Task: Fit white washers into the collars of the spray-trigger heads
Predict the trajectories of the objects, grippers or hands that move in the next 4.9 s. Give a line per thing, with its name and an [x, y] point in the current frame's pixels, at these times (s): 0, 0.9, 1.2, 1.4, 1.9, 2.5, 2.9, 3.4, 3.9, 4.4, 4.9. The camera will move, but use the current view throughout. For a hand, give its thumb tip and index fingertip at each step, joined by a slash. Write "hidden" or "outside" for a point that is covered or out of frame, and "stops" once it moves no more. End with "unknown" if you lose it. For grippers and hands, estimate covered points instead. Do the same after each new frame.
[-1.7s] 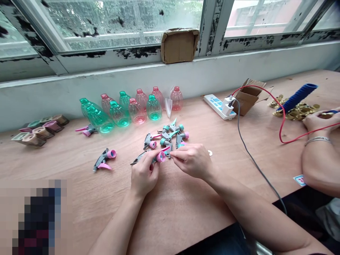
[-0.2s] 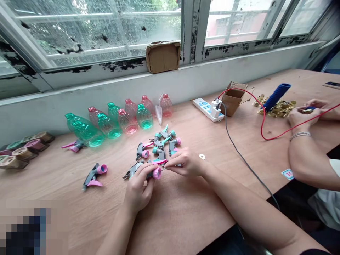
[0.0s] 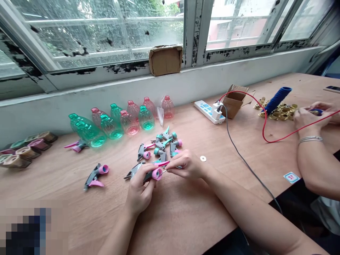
pink and grey spray-trigger head: [154, 174] [152, 171] [154, 172] [155, 172] [156, 177] [160, 186] [162, 191] [154, 171] [155, 175] [157, 175] [154, 173]
thin metal pick: [165, 171] [163, 169] [165, 167] [165, 164] [165, 169] [165, 177] [164, 178] [163, 164] [164, 169] [165, 170] [162, 169]
white washer: hidden [155, 169] [157, 171] [158, 170] [159, 175] [162, 183] [161, 187] [157, 171] [159, 173] [162, 173] [159, 171]
left hand: [155, 176]/[158, 169] [158, 174]/[154, 166] [160, 175]/[157, 167] [162, 177]/[160, 168] [162, 178]/[160, 170] [166, 191]/[164, 180] [165, 198]/[167, 184] [160, 175]/[157, 168] [160, 177]/[159, 168] [158, 176]/[164, 165] [156, 174]/[160, 165]
right hand: [168, 171]/[165, 172] [167, 169]/[164, 169] [169, 166]/[165, 167] [169, 165]/[166, 166] [169, 169]/[164, 169] [168, 176]/[163, 176] [167, 178]/[162, 177] [170, 165]/[166, 163] [168, 169]/[165, 171] [169, 170]/[169, 172] [165, 169]/[164, 171]

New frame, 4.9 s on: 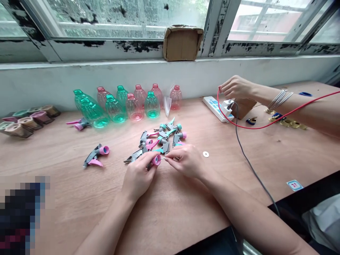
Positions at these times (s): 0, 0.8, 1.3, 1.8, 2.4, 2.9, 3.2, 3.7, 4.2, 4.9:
pink and grey spray-trigger head: [154, 161] [149, 157] [149, 158] [151, 159] [151, 159] [148, 157] [135, 151] [114, 149] stops
teal and grey spray-trigger head: [134, 156] [134, 156] [134, 156] [134, 156] [134, 156] [134, 156] [134, 156] [134, 156] [140, 166] [146, 162]
thin metal pick: [163, 158] [161, 155] [159, 156] [160, 157] [165, 153] [204, 148] [200, 140] [172, 141] [170, 150] [162, 160]
white washer: [158, 160] [152, 157] [152, 156] [153, 158] [177, 157] [198, 156] stops
left hand: [156, 162]/[162, 154] [158, 161]/[156, 151] [158, 159]/[155, 150] [161, 162]/[158, 153] [160, 161]/[157, 151] [155, 160]/[153, 151] [142, 154]/[134, 143] [125, 151]/[127, 141] [143, 172]/[154, 158] [148, 166]/[155, 162]
right hand: [166, 159]/[165, 160] [164, 156]/[162, 158] [162, 157]/[160, 158] [164, 158]/[159, 158] [168, 153]/[164, 154] [208, 149]/[209, 152] [203, 143]/[204, 146] [174, 145]/[170, 142] [173, 152]/[172, 151] [161, 166]/[159, 154]

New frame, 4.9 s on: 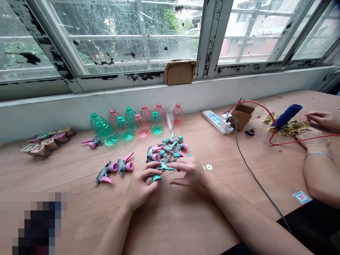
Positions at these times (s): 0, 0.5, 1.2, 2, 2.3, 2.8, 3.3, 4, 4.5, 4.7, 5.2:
teal and grey spray-trigger head: [157, 175] [161, 171] [148, 170] [151, 171] [152, 170] [159, 178] [159, 178] [158, 172] [163, 179] [164, 180] [162, 186]
thin metal pick: [169, 173] [170, 170] [169, 165] [166, 170] [165, 170] [170, 177] [169, 179] [168, 172] [170, 180] [171, 181] [171, 185]
white washer: hidden [162, 172] [150, 172] [160, 173] [159, 173] [165, 180] [162, 182] [162, 175] [164, 184] [165, 186] [163, 190]
left hand: [157, 180]/[163, 176] [164, 177]/[166, 171] [158, 173]/[158, 171] [158, 175]/[162, 166] [158, 174]/[161, 169] [162, 183]/[168, 180] [164, 186]/[168, 185] [160, 177]/[165, 174] [165, 185]/[171, 187] [166, 188]/[174, 188] [167, 194]/[172, 195]
right hand: [169, 180]/[167, 167] [170, 169]/[170, 159] [175, 166]/[170, 164] [171, 171]/[169, 172] [170, 171]/[167, 171] [176, 174]/[178, 179] [175, 176]/[168, 178] [174, 171]/[174, 176] [178, 175]/[175, 180] [177, 177]/[173, 182] [176, 182]/[169, 184]

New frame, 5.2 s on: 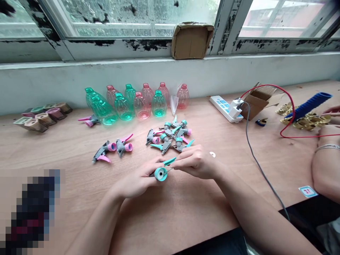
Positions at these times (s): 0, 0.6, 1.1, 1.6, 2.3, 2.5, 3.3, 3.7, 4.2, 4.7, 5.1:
teal and grey spray-trigger head: [160, 172] [159, 162] [158, 170] [155, 165] [156, 162] [157, 168] [157, 170] [156, 164] [156, 169] [156, 170] [155, 156]
thin metal pick: [169, 169] [168, 160] [166, 169] [165, 165] [165, 161] [166, 166] [166, 168] [165, 163] [164, 168] [165, 169] [165, 156]
white washer: [161, 174] [162, 164] [160, 172] [156, 166] [159, 164] [160, 170] [158, 172] [159, 166] [158, 171] [158, 172] [156, 158]
left hand: [164, 178]/[170, 179] [162, 166]/[168, 166] [162, 172]/[169, 173] [161, 171]/[169, 166] [159, 165]/[166, 164] [160, 171]/[168, 172] [162, 174]/[166, 177] [158, 167]/[164, 169] [159, 171]/[162, 177] [161, 173]/[163, 179] [162, 160]/[164, 158]
right hand: [175, 167]/[167, 169] [174, 160]/[174, 166] [171, 167]/[165, 169] [170, 164]/[165, 166] [169, 160]/[167, 163] [171, 164]/[166, 167] [170, 167]/[163, 168] [171, 161]/[172, 167] [169, 166]/[165, 169] [168, 169]/[163, 171] [169, 157]/[164, 156]

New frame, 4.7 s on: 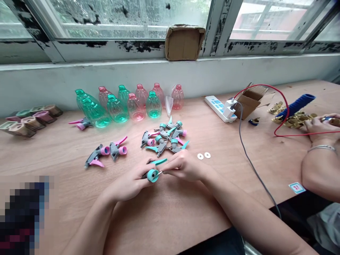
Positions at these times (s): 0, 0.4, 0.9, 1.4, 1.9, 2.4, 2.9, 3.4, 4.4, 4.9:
teal and grey spray-trigger head: [152, 174] [150, 160] [152, 156] [156, 163] [154, 157] [157, 165] [155, 157] [156, 160] [155, 171] [155, 168]
thin metal pick: [160, 172] [160, 159] [161, 154] [164, 160] [163, 155] [165, 162] [163, 156] [165, 158] [164, 171] [163, 170]
white washer: [154, 176] [151, 161] [154, 158] [159, 166] [157, 159] [160, 168] [158, 159] [158, 163] [157, 173] [156, 170]
left hand: [157, 176]/[158, 182] [157, 163]/[160, 161] [156, 159]/[159, 156] [156, 166]/[162, 163] [158, 160]/[161, 158] [155, 169]/[164, 164] [155, 163]/[160, 156] [160, 164]/[164, 163] [158, 174]/[160, 179] [159, 169]/[160, 174]
right hand: [163, 172]/[158, 174] [164, 160]/[159, 159] [166, 157]/[160, 154] [171, 159]/[166, 162] [167, 157]/[164, 157] [172, 160]/[170, 164] [166, 159]/[164, 163] [171, 159]/[167, 161] [170, 169]/[165, 173] [167, 170]/[162, 169]

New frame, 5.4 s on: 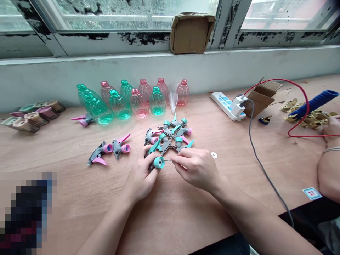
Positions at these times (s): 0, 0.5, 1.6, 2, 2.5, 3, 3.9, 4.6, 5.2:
teal and grey spray-trigger head: [157, 161] [156, 160] [157, 166] [156, 161] [156, 158] [156, 158] [157, 159] [137, 149] [126, 149]
thin metal pick: [168, 160] [166, 160] [165, 168] [168, 160] [166, 159] [165, 160] [165, 160] [214, 154] [179, 137]
white washer: [160, 163] [159, 163] [158, 168] [157, 163] [159, 161] [159, 162] [163, 162] [212, 151] hidden
left hand: [159, 164]/[164, 162] [159, 164]/[164, 162] [161, 167]/[162, 171] [160, 163]/[162, 167] [156, 162]/[161, 161] [159, 160]/[163, 160] [161, 162]/[166, 159] [140, 154]/[142, 146] [131, 153]/[128, 145]
right hand: [175, 160]/[175, 163] [173, 161]/[169, 163] [171, 168]/[165, 168] [174, 161]/[169, 160] [173, 160]/[175, 165] [171, 160]/[166, 163] [169, 162]/[163, 161] [217, 152]/[215, 148] [182, 140]/[179, 144]

